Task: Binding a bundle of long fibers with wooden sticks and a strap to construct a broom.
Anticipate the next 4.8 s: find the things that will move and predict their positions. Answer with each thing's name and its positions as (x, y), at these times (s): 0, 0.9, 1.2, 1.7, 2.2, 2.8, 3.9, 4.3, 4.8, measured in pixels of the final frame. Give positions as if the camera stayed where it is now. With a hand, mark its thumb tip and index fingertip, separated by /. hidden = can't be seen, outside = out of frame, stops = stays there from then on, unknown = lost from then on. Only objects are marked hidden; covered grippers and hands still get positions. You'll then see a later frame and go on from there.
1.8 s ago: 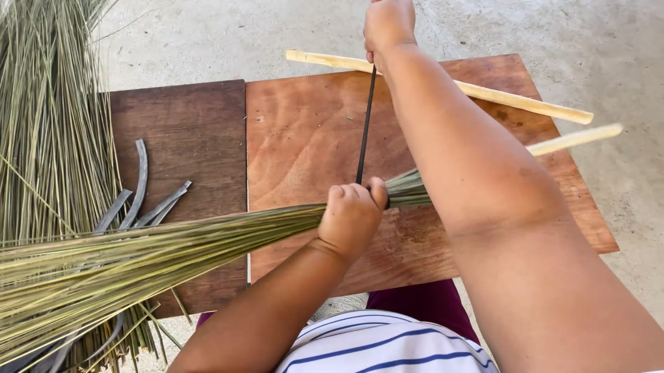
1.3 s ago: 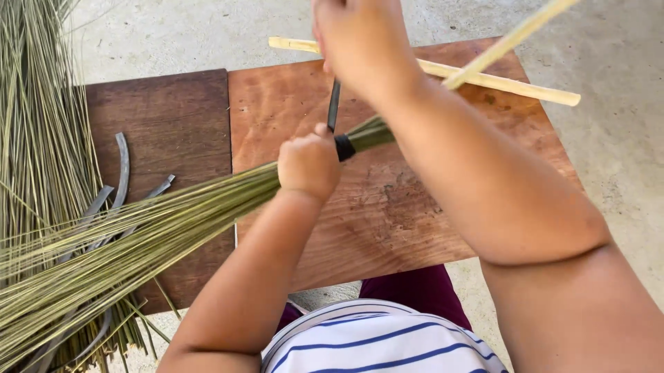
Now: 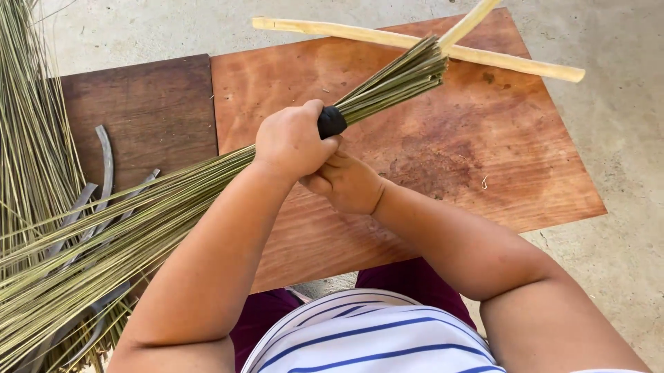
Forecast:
green fiber bundle with wooden handle: (245, 164) (254, 152) (258, 167) (258, 171) (271, 180) (265, 189) (238, 153) (224, 165) (245, 203)
black rubber strap: (331, 123) (332, 124) (347, 141) (343, 158) (361, 156) (356, 157) (329, 135) (339, 134) (353, 170)
left hand: (335, 143)/(319, 121) (358, 137)/(329, 133) (335, 163)/(330, 139) (332, 155)/(331, 144) (343, 162)/(344, 141) (377, 173)/(334, 138) (318, 98)/(308, 128) (342, 95)/(322, 129) (368, 157)/(328, 158)
right hand: (314, 187)/(304, 181) (329, 210)/(320, 206) (339, 177)/(319, 184) (337, 149)/(353, 150) (315, 142)/(311, 148) (327, 38)/(335, 65) (370, 179)/(375, 192) (365, 166)/(354, 193) (349, 113)/(344, 131)

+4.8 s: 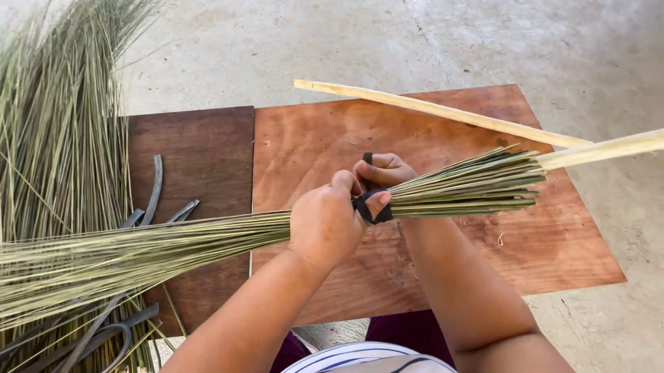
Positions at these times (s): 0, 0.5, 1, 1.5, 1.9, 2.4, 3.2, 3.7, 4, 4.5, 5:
green fiber bundle with wooden handle: (276, 227) (264, 192) (274, 198) (273, 201) (272, 202) (263, 184) (272, 148) (278, 157) (267, 142) (267, 149) (279, 183)
black rubber strap: (370, 205) (349, 175) (348, 182) (344, 178) (344, 180) (341, 163) (356, 132) (363, 147) (358, 128) (354, 143) (371, 186)
left hand: (386, 193)/(351, 193) (339, 156)/(328, 167) (342, 184)/(339, 184) (344, 175)/(325, 182) (361, 200)/(326, 183) (346, 170)/(318, 176) (362, 107)/(335, 136) (372, 142)/(340, 159) (349, 114)/(329, 131) (350, 112)/(342, 128) (375, 164)/(359, 176)
right hand: (369, 155)/(365, 171) (358, 177)/(352, 181) (335, 187)/(329, 155) (346, 160)/(347, 169) (355, 133)/(359, 151) (378, 156)/(379, 176) (367, 181)/(361, 167) (406, 90)/(399, 99) (382, 126)/(374, 140) (346, 177)/(340, 183) (376, 184)/(373, 173)

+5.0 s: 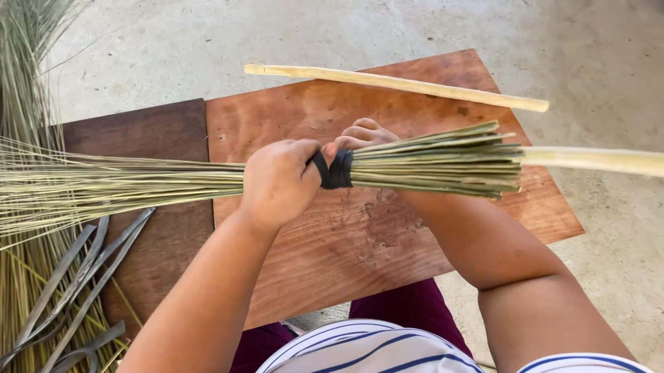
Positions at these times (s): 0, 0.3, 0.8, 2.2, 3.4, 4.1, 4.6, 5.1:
green fiber bundle with wooden handle: (230, 179) (240, 189) (252, 198) (252, 192) (237, 185) (237, 183) (240, 191) (244, 182)
black rubber strap: (335, 170) (343, 177) (338, 189) (323, 172) (305, 172) (308, 159) (310, 174) (311, 160)
left hand: (332, 147)/(319, 161) (337, 160)/(323, 175) (341, 173)/(334, 172) (316, 160)/(316, 161) (294, 170)/(297, 166) (304, 162)/(297, 165) (328, 191)/(295, 168) (329, 159)/(301, 162)
right hand: (340, 167)/(335, 156) (347, 147)/(347, 139) (332, 155)/(320, 147) (326, 158)/(323, 154) (308, 160)/(308, 155) (309, 167)/(300, 150) (305, 131)/(313, 128) (331, 97)/(337, 89)

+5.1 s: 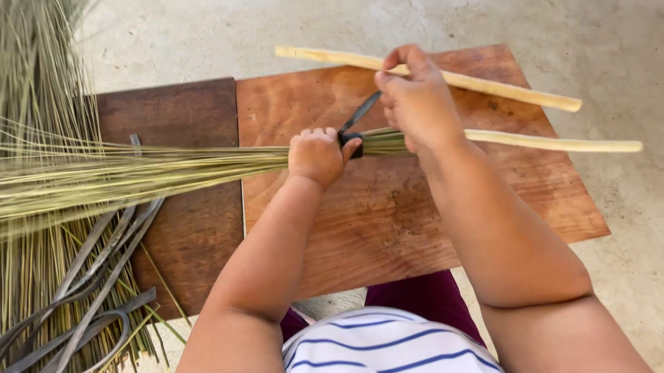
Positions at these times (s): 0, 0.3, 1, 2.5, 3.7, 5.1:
green fiber bundle with wooden handle: (275, 159) (287, 180) (272, 159) (269, 193) (276, 189) (277, 187)
black rubber strap: (351, 137) (367, 160) (358, 130) (367, 188) (359, 173) (354, 178)
left hand: (360, 143)/(330, 145) (373, 183)/(345, 163) (357, 126)/(331, 136) (365, 178)/(354, 174) (355, 170)/(349, 162) (341, 176)/(347, 166)
right hand: (378, 76)/(385, 68) (397, 82)/(408, 78) (405, 130)/(418, 120) (371, 171)/(368, 166) (357, 155)/(369, 144) (365, 177)/(355, 174)

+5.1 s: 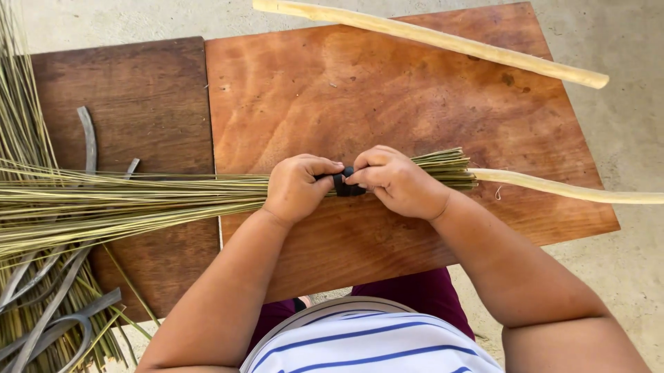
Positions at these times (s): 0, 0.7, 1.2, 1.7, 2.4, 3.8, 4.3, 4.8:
black rubber strap: (349, 182) (348, 181) (342, 180) (341, 188) stops
left hand: (333, 178)/(340, 166) (326, 174)/(333, 167) (321, 173)/(329, 164) (319, 193)/(325, 186) (320, 179)/(329, 172) (321, 192)/(321, 187) (312, 200)/(315, 185) (306, 198)/(307, 173)
right hand: (362, 184)/(350, 180) (346, 180)/(341, 165) (340, 177)/(350, 164) (336, 182)/(345, 172) (338, 188)/(330, 179) (345, 190)/(333, 181) (342, 186)/(336, 180) (359, 177)/(358, 174)

